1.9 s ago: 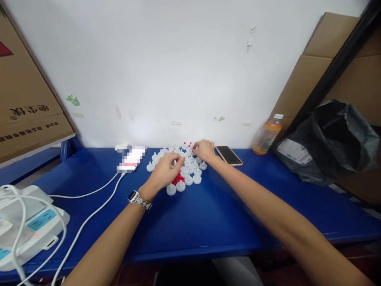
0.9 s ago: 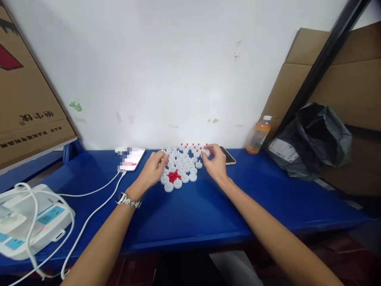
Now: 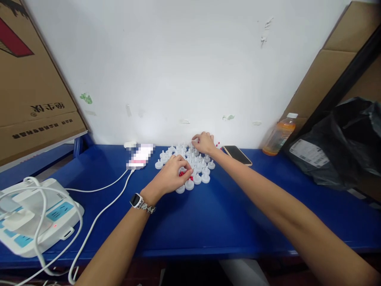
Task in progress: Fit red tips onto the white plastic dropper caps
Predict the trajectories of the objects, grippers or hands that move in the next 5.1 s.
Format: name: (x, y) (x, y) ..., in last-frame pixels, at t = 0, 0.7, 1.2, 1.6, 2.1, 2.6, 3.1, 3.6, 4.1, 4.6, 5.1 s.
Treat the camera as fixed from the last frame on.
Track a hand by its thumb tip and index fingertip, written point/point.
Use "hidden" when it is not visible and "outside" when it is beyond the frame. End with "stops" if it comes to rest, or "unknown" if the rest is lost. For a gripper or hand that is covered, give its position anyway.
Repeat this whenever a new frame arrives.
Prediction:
white dropper cap: (196, 143) (198, 159) (202, 168) (195, 168) (200, 169) (211, 159) hidden hidden hidden hidden hidden
white dropper cap: hidden hidden hidden hidden (194, 147) (194, 147) (194, 147) (195, 144) (201, 139) (203, 168) (206, 162)
left hand: (193, 170)/(190, 174) (192, 162)/(189, 165) (191, 154)/(193, 164) (187, 154)/(187, 166) (196, 168)/(193, 174) (186, 160)/(181, 169) (196, 172)/(194, 174) (193, 167)/(189, 171) (188, 161)/(187, 164) (193, 166)/(193, 168) (180, 149)/(179, 164)
right hand: (194, 143)/(194, 141) (196, 160)/(194, 153) (196, 163)/(191, 157) (193, 164)/(187, 160) (196, 172)/(195, 164) (207, 158)/(205, 156) (204, 144)/(201, 144) (194, 142)/(196, 142) (197, 139)/(196, 139) (195, 170)/(191, 159) (203, 160)/(198, 156)

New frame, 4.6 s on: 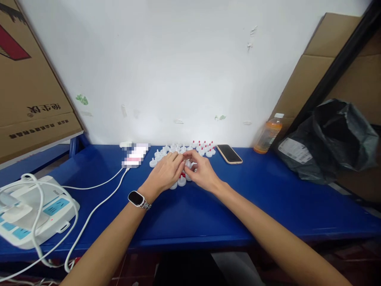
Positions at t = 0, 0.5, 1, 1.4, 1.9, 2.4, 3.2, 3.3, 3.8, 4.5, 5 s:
white dropper cap: (189, 164) (191, 158) (203, 149) hidden hidden hidden hidden hidden hidden hidden hidden
white dropper cap: hidden (194, 146) (194, 146) (194, 146) (195, 144) (195, 149) (199, 155) (200, 156) (195, 166) hidden hidden
left hand: (184, 164)/(184, 166) (172, 148)/(171, 162) (184, 167)/(183, 171) (185, 167)/(184, 172) (188, 163)/(186, 168) (184, 150)/(183, 154) (172, 151)/(170, 161) (177, 161)/(174, 166) (183, 169)/(182, 170) (164, 187)/(162, 185) (176, 172)/(175, 173)
right hand: (185, 167)/(182, 157) (193, 158)/(188, 154) (203, 147)/(201, 146) (195, 150)/(194, 152) (194, 142)/(197, 143) (192, 148)/(190, 147) (199, 156)/(197, 154) (200, 155)/(198, 153) (195, 166)/(193, 167) (182, 171)/(182, 171) (190, 163)/(189, 166)

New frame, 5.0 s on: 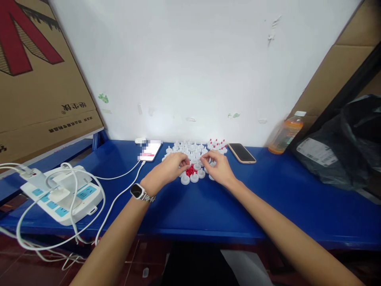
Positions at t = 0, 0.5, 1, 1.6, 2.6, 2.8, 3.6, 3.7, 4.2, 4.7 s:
white dropper cap: hidden (224, 150) (214, 151) (216, 151) (180, 157) (181, 159) hidden hidden hidden hidden
white dropper cap: hidden hidden hidden hidden hidden hidden (215, 148) (217, 147) (207, 149) (196, 157)
small red tip: hidden (223, 147) (211, 147) hidden hidden hidden hidden hidden hidden hidden
left hand: (189, 167)/(188, 168) (213, 154)/(210, 158) (208, 154)/(205, 156) (186, 143)/(185, 154) (174, 162)/(174, 164) (176, 162)/(176, 164) (181, 160)/(175, 159) (185, 154)/(179, 154) (196, 152)/(192, 153) (193, 154)/(192, 160)
right hand: (203, 159)/(202, 162) (221, 151)/(223, 146) (213, 152)/(209, 149) (212, 152)/(211, 149) (181, 156)/(179, 160) (182, 158)/(181, 162) (214, 149)/(213, 149) (215, 149)/(215, 146) (206, 150)/(202, 147) (194, 158)/(192, 153)

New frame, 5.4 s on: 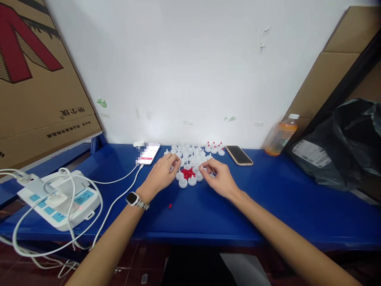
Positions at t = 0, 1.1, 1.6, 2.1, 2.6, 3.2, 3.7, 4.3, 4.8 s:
white dropper cap: (205, 169) (202, 183) (204, 178) hidden hidden hidden hidden hidden hidden
white dropper cap: hidden hidden hidden (221, 149) (212, 147) (197, 163) (212, 163) (198, 180) (199, 181)
small red tip: hidden hidden hidden (220, 145) (210, 143) hidden hidden hidden hidden
left hand: (180, 162)/(180, 166) (185, 175)/(174, 183) (190, 163)/(185, 168) (202, 159)/(197, 163) (195, 152)/(192, 156) (195, 160)/(193, 165) (187, 159)/(185, 163) (187, 180)/(184, 179) (190, 168)/(186, 169)
right hand: (202, 169)/(200, 170) (203, 182)/(202, 183) (204, 177)/(201, 172) (219, 151)/(218, 151) (211, 146)/(210, 145) (196, 166)/(194, 159) (208, 163)/(207, 161) (198, 180)/(196, 178) (199, 174)/(199, 175)

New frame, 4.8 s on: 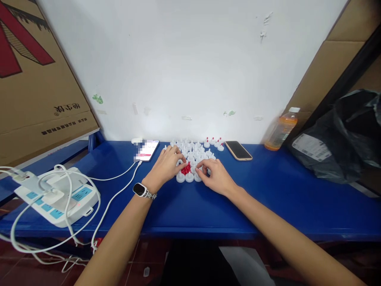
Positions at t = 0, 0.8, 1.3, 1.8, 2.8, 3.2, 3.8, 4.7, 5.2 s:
white dropper cap: hidden (221, 144) (203, 156) (203, 154) (220, 152) (216, 157) hidden hidden hidden
white dropper cap: hidden (208, 143) (208, 143) (208, 143) (208, 143) (208, 143) (208, 141) (201, 153) (202, 159)
small red tip: hidden (221, 141) (199, 150) hidden hidden hidden hidden hidden hidden
left hand: (189, 163)/(184, 165) (211, 150)/(207, 153) (200, 153)/(197, 157) (197, 146)/(195, 158) (189, 161)/(189, 161) (198, 162)/(197, 164) (204, 148)/(202, 153) (196, 145)/(197, 155) (200, 156)/(197, 163)
right hand: (198, 170)/(198, 171) (219, 144)/(218, 144) (199, 158)/(198, 151) (201, 155)/(198, 151) (218, 151)/(217, 152) (219, 159)/(219, 159) (207, 140)/(208, 141) (201, 153)/(195, 151) (199, 161)/(198, 152)

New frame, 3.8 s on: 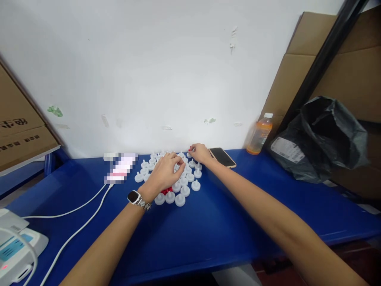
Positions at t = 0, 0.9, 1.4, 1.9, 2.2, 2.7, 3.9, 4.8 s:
white dropper cap: (190, 153) (180, 171) (181, 179) (181, 177) (180, 171) (179, 174) (204, 176) hidden
left hand: (185, 163)/(183, 168) (174, 161)/(177, 173) (179, 175)/(177, 183) (178, 175)/(175, 182) (176, 162)/(174, 178) (172, 162)/(169, 177) (173, 176)/(173, 181) (177, 168)/(176, 174)
right hand: (190, 151)/(191, 152) (180, 171)/(173, 169) (178, 181)/(177, 170) (178, 179)/(176, 167) (180, 172)/(175, 167) (179, 175)/(176, 171) (204, 173)/(205, 175) (192, 150)/(192, 148)

